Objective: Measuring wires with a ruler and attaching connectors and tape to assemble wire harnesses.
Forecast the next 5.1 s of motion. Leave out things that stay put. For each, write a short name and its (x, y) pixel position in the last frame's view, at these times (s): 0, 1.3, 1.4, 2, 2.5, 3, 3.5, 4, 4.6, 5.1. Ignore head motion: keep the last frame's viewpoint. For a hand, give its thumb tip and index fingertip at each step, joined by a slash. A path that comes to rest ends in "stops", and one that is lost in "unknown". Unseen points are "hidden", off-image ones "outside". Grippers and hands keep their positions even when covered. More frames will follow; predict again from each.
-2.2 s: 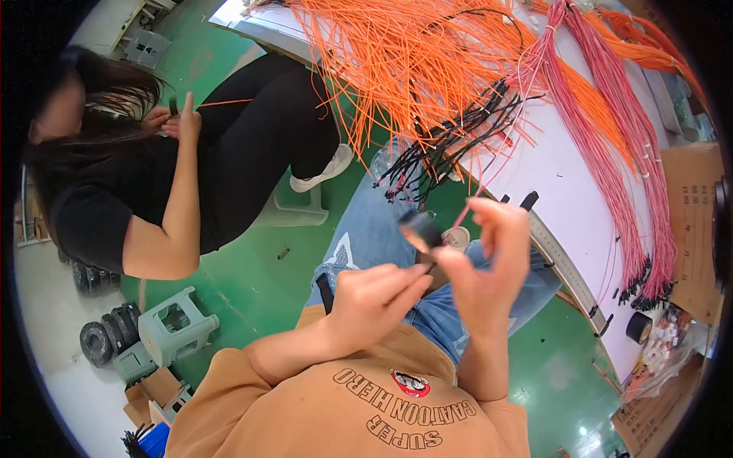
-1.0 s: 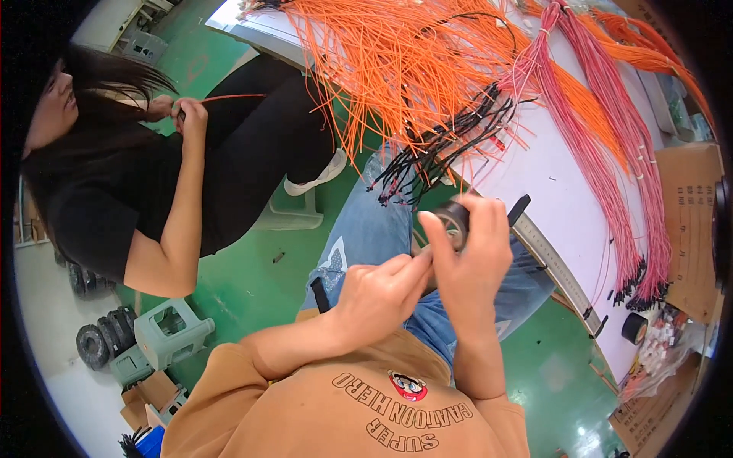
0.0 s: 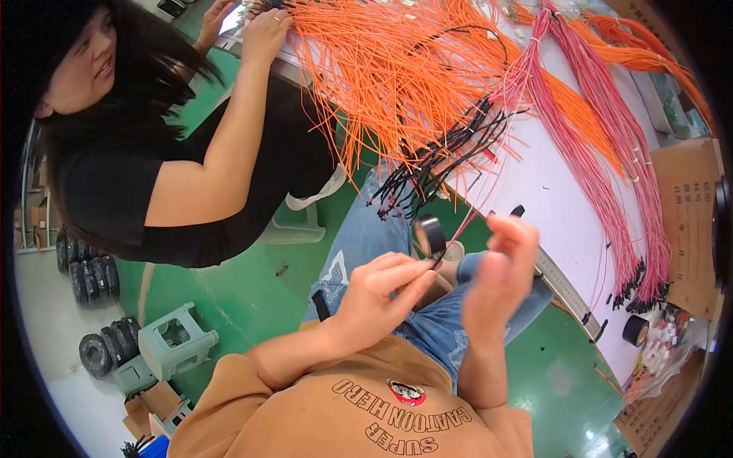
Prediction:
black tape roll: (428, 236) (461, 249) (465, 248) (443, 230) (455, 224) (482, 213) (460, 224) (478, 229) (449, 197) (457, 202)
pink wire harness with black end: (454, 239) (446, 231) (445, 231) (454, 210) (458, 209) (454, 206) (475, 209) (471, 196) (470, 171) (478, 181)
left hand: (427, 276)/(435, 264) (418, 243)/(422, 236) (419, 247)/(422, 239) (426, 244)/(430, 234) (433, 242)/(437, 235) (431, 229)/(430, 217) (449, 236)/(456, 260) (443, 220)/(442, 223) (447, 209)/(450, 217) (461, 224)/(463, 224)
right hand: (473, 251)/(487, 225) (443, 252)/(468, 248) (444, 246)/(470, 243) (434, 242)/(449, 229) (497, 217)/(495, 204) (462, 208)/(476, 202) (465, 245)/(463, 201) (468, 224)/(478, 228) (442, 224)/(457, 202) (481, 198)/(497, 176)

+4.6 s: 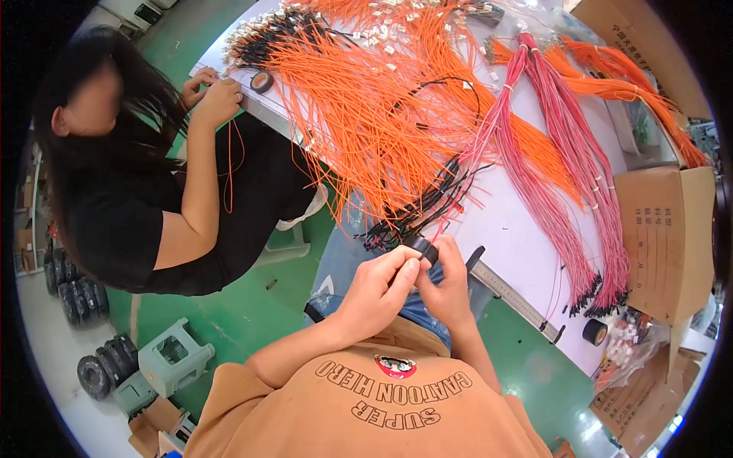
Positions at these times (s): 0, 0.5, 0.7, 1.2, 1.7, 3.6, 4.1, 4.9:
black tape roll: (420, 248) (427, 251) (428, 245) (441, 241) (444, 225) (451, 213) (480, 226) (476, 188)
pink wire harness with black end: (436, 234) (444, 234) (452, 232) (454, 219) (451, 213) (471, 203) (466, 215) (463, 215)
left hand: (418, 266)/(421, 269) (430, 269)/(432, 267) (435, 264)/(439, 268) (445, 260)/(446, 251) (445, 245)/(445, 249) (447, 236)/(450, 234) (450, 233)/(448, 226) (463, 234)/(459, 223)
right hand: (416, 269)/(426, 252) (446, 250)/(459, 232) (431, 267)/(438, 247) (467, 220)/(469, 215) (434, 245)/(445, 235) (488, 215)/(494, 198) (462, 225)/(476, 225) (465, 185)/(484, 186)

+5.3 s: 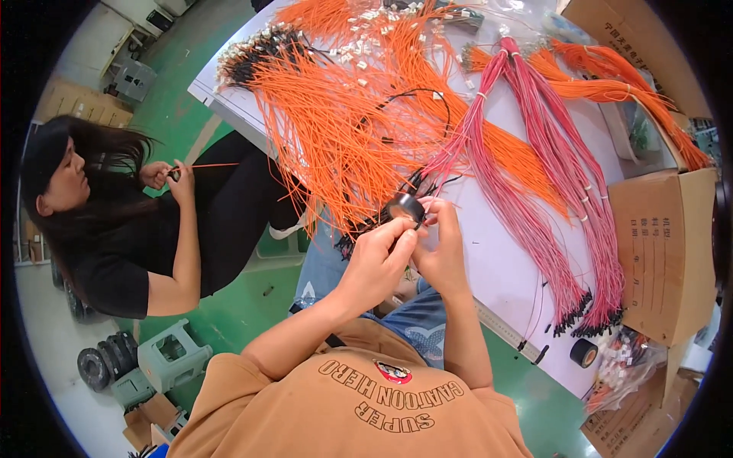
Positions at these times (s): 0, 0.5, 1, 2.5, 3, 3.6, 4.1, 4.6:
black tape roll: (404, 211) (447, 191) (432, 201) hidden (429, 194) (460, 213) (445, 205) (468, 208)
pink wire harness with black end: (428, 206) (428, 222) hidden hidden hidden (447, 191) (454, 187) (446, 192)
left hand: (413, 231)/(418, 233) (423, 233)/(419, 228) (430, 225)/(434, 241) (431, 222)/(423, 250) (427, 199)/(429, 228) (438, 210)/(430, 213) (450, 219)/(451, 222) (434, 214)/(428, 211)
right hand: (407, 239)/(417, 208) (430, 179)/(448, 186) (456, 184)/(445, 197) (444, 214)/(445, 203) (438, 210)/(440, 185) (453, 213)/(460, 211) (488, 192)/(484, 182) (460, 205)/(473, 215)

